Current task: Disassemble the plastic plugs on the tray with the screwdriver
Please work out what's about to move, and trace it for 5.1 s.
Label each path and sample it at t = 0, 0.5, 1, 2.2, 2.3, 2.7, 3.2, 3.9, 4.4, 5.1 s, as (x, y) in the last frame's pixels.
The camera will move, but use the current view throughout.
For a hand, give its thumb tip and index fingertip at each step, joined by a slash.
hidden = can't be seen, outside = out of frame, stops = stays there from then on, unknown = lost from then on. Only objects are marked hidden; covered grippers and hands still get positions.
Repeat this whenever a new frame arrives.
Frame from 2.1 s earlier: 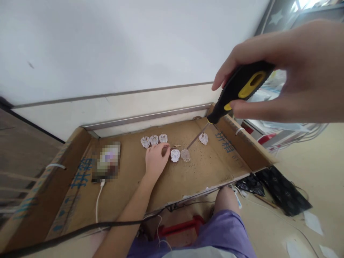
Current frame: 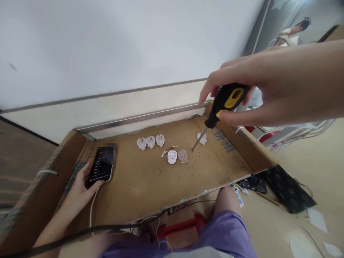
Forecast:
black and yellow screwdriver: (218, 110) (217, 113) (216, 115) (206, 156) (204, 161) (200, 158) stops

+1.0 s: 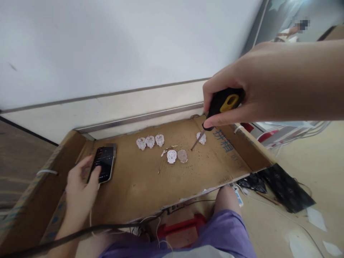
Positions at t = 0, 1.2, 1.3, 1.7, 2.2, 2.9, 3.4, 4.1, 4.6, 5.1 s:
black and yellow screwdriver: (215, 115) (205, 155) (204, 161) (200, 158) stops
right hand: (205, 126)/(213, 104) (211, 167)/(210, 161) (210, 170)/(210, 166) (207, 172)/(208, 168) stops

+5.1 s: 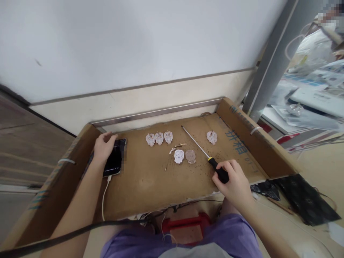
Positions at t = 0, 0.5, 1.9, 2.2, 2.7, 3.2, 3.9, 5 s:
black and yellow screwdriver: (210, 158) (208, 154) (208, 149) stops
brownish plastic plug piece: (190, 156) (190, 156) (189, 151) (190, 151) (193, 150) (191, 151) (189, 150) (188, 154)
left hand: (117, 136)/(111, 133) (186, 164)/(185, 152) (171, 151)/(175, 148) (172, 152)/(173, 149) (124, 149)/(119, 141) (106, 154)/(100, 148) (172, 149)/(172, 148) (173, 150)/(174, 150)
right hand: (217, 173)/(218, 168) (215, 167)/(216, 164) (188, 149)/(184, 146) (188, 149)/(187, 145) (190, 148)/(188, 144) (187, 150)/(187, 145) (183, 151)/(186, 142) unknown

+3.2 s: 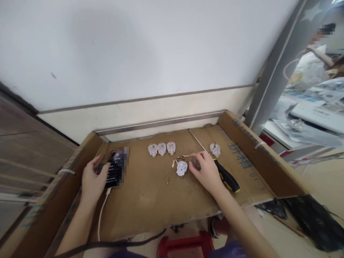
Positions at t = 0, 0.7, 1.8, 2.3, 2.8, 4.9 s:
left hand: (109, 163)/(103, 157) (175, 161)/(176, 159) (176, 161)/(177, 162) (178, 162)/(178, 163) (177, 162)/(178, 160) (195, 169)/(195, 170)

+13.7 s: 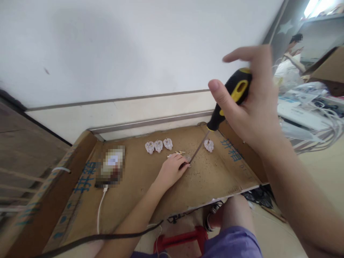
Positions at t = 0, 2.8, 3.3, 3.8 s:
black and yellow screwdriver: (219, 115) (209, 122) (206, 123) (203, 124)
right hand: (221, 84)/(226, 65) (197, 111)/(205, 94) unknown

